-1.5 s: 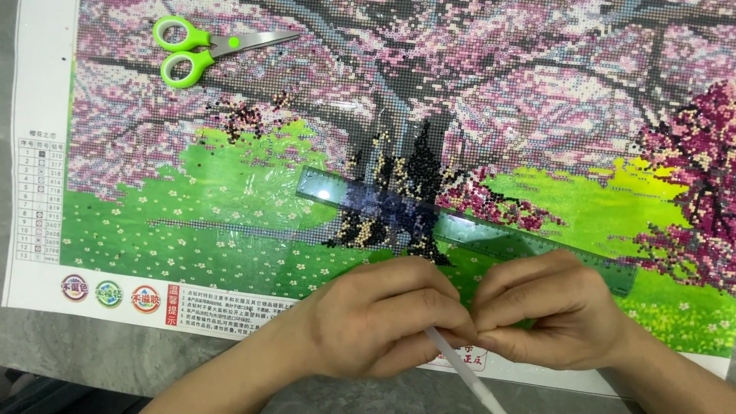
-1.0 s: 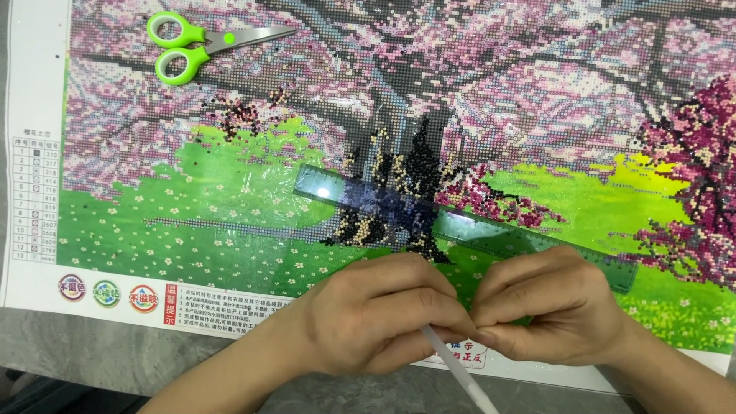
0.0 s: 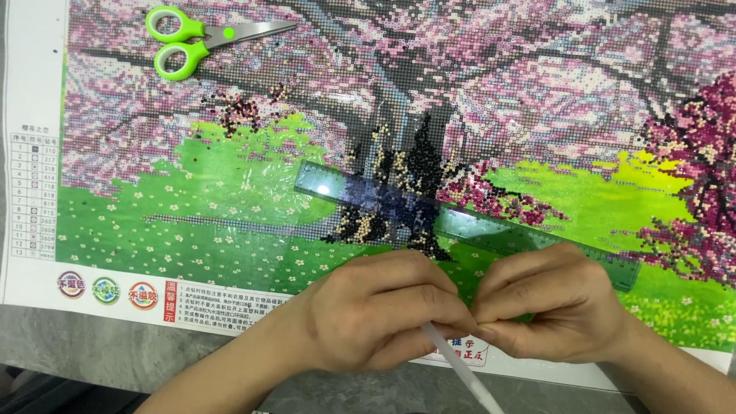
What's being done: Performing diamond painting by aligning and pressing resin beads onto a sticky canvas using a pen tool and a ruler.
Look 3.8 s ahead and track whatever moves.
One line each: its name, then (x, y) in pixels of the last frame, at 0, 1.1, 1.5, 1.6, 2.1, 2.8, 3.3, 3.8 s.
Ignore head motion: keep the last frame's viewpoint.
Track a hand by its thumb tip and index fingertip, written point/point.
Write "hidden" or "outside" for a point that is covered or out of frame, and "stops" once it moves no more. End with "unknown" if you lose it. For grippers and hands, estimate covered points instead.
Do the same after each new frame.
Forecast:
translucent white diamond painting pen: (455, 361) (463, 354) (460, 338) (460, 338) (463, 319) (460, 308) (461, 311) (460, 330)
left hand: (449, 339)/(470, 317) (452, 326)/(469, 313) (451, 322)/(470, 313) (452, 321)/(469, 312) (450, 309)/(465, 300) (455, 309)/(466, 299) (454, 308)/(466, 301) (448, 315)/(463, 308)

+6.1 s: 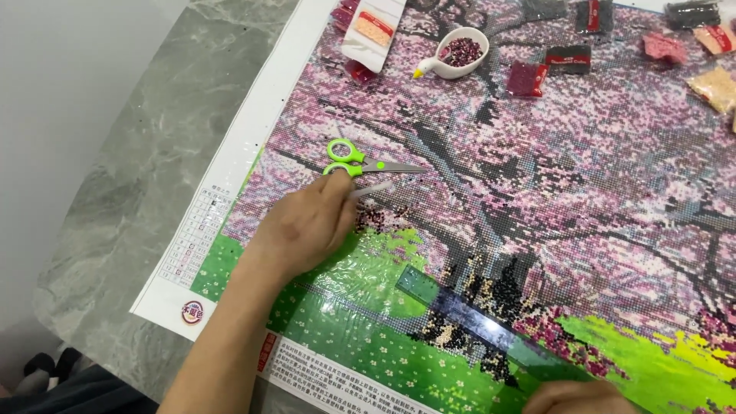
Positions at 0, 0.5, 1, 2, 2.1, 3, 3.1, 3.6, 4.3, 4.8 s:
translucent white diamond painting pen: (366, 191) (362, 195) (375, 191) (369, 194) (361, 197) (495, 381) (499, 384) (510, 379) (495, 348) (363, 221)
left hand: (357, 201)/(344, 209) (382, 201)/(389, 209) (397, 206)/(394, 210) (389, 201)/(393, 209) (383, 203)/(393, 209) (549, 406)/(543, 382) (550, 410)/(542, 387) (549, 402)/(538, 383) (536, 378)/(528, 364) (389, 229)/(396, 235)

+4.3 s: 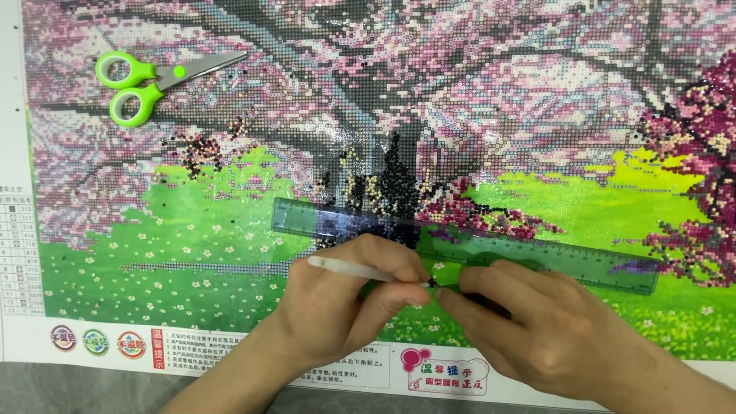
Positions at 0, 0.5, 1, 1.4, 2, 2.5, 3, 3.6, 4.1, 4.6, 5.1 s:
translucent white diamond painting pen: (368, 271) outside (119, 158) (122, 200) (129, 199) (129, 202) (106, 216) (155, 279) (312, 390) (321, 381) (357, 341)
transparent blue-green ruler: (463, 245) (463, 245) (463, 245) (463, 245) (463, 245) (463, 245) (463, 245) (462, 253) (442, 271) stops
left hand: (421, 292)/(414, 275) (56, 188)/(101, 188) (165, 184)/(162, 183) (175, 222)/(189, 220) (180, 222)/(191, 220) (176, 222)/(183, 220) (161, 238)/(166, 250) (214, 329)/(225, 304) outside/(407, 407) (405, 408)/(418, 402) (423, 397)/(421, 376)
right hand: (456, 316)/(446, 294) (464, 322)/(445, 293) (475, 297)/(453, 286) (473, 288)/(449, 286) (467, 290)/(448, 293) (471, 293)/(448, 290) (470, 297)/(450, 293) (462, 308)/(443, 303) (438, 371)/(428, 351) (453, 376)/(442, 358) (442, 396)/(443, 378)

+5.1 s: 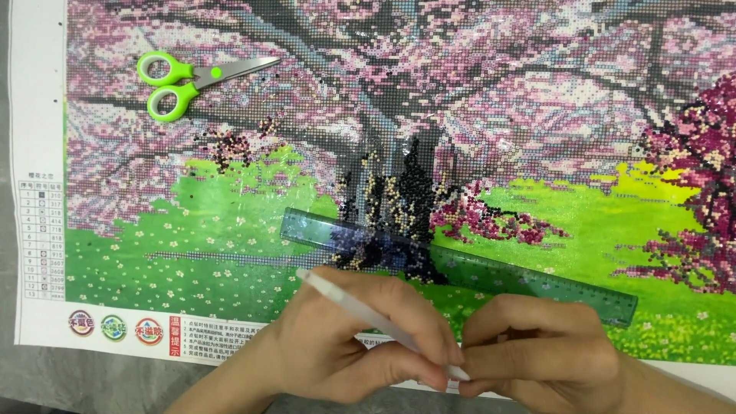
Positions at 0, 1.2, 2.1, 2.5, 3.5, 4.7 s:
translucent white diamond painting pen: (383, 324) (407, 289) (394, 328) (396, 319) (401, 289) (399, 310)
left hand: (444, 376)/(443, 357) (447, 351)/(440, 321) (465, 373)/(455, 345) (462, 370)/(455, 348) (450, 345)/(438, 315) (411, 307)/(423, 307)
right hand: (455, 384)/(456, 367) (469, 383)/(460, 365) (477, 394)/(485, 342) (478, 402)/(484, 354) (488, 400)/(497, 350) (504, 322)/(512, 290)

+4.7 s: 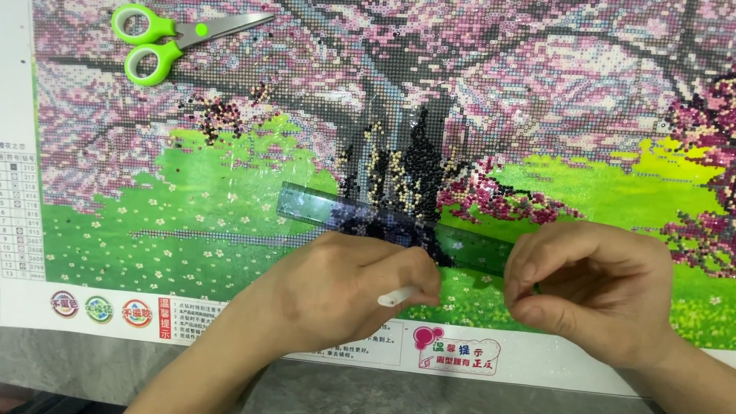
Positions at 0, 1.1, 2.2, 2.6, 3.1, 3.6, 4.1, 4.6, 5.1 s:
translucent white diamond painting pen: (401, 296) (347, 244) (321, 166) (323, 170) (294, 151) (313, 164) (308, 162) (304, 167) (310, 173)
transparent blue-green ruler: (455, 246) (458, 261) (426, 284) stops
left hand: (414, 293)/(428, 293) (415, 281)/(411, 263) (376, 179)/(365, 174) (378, 182)/(367, 173) (363, 163)/(355, 155) (374, 174)/(368, 166) (372, 171)/(366, 163) (367, 164)/(361, 153) (369, 169)/(366, 159)
right hand: (514, 310)/(524, 276) (501, 314)/(505, 283) (488, 320)/(488, 302) (486, 324)/(487, 304) (483, 327)/(484, 306) (481, 327)/(482, 307) (480, 326)/(481, 308) stops

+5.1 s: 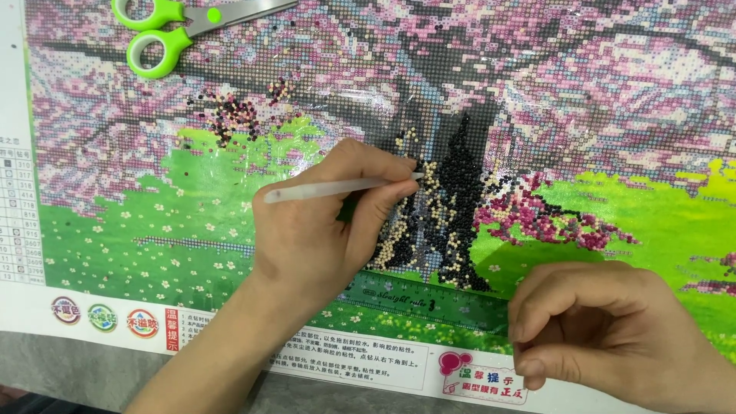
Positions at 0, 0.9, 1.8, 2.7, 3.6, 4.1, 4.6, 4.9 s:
translucent white diamond painting pen: (342, 186) (462, 401) outside (24, 96) (71, 125) outside (77, 115) (79, 117)
left hand: (409, 184)/(406, 173) outside outside (103, 135)/(81, 132) (130, 158)/(113, 165) (69, 174)/(32, 178) (140, 146)/(116, 152) (140, 150)/(122, 158)
right hand: (524, 364)/(521, 341) outside/(545, 370) (537, 403)/(544, 346) (572, 318)/(586, 288) (556, 358)/(561, 326) (545, 354)/(552, 331) (540, 352)/(546, 330) (537, 357)/(545, 333)

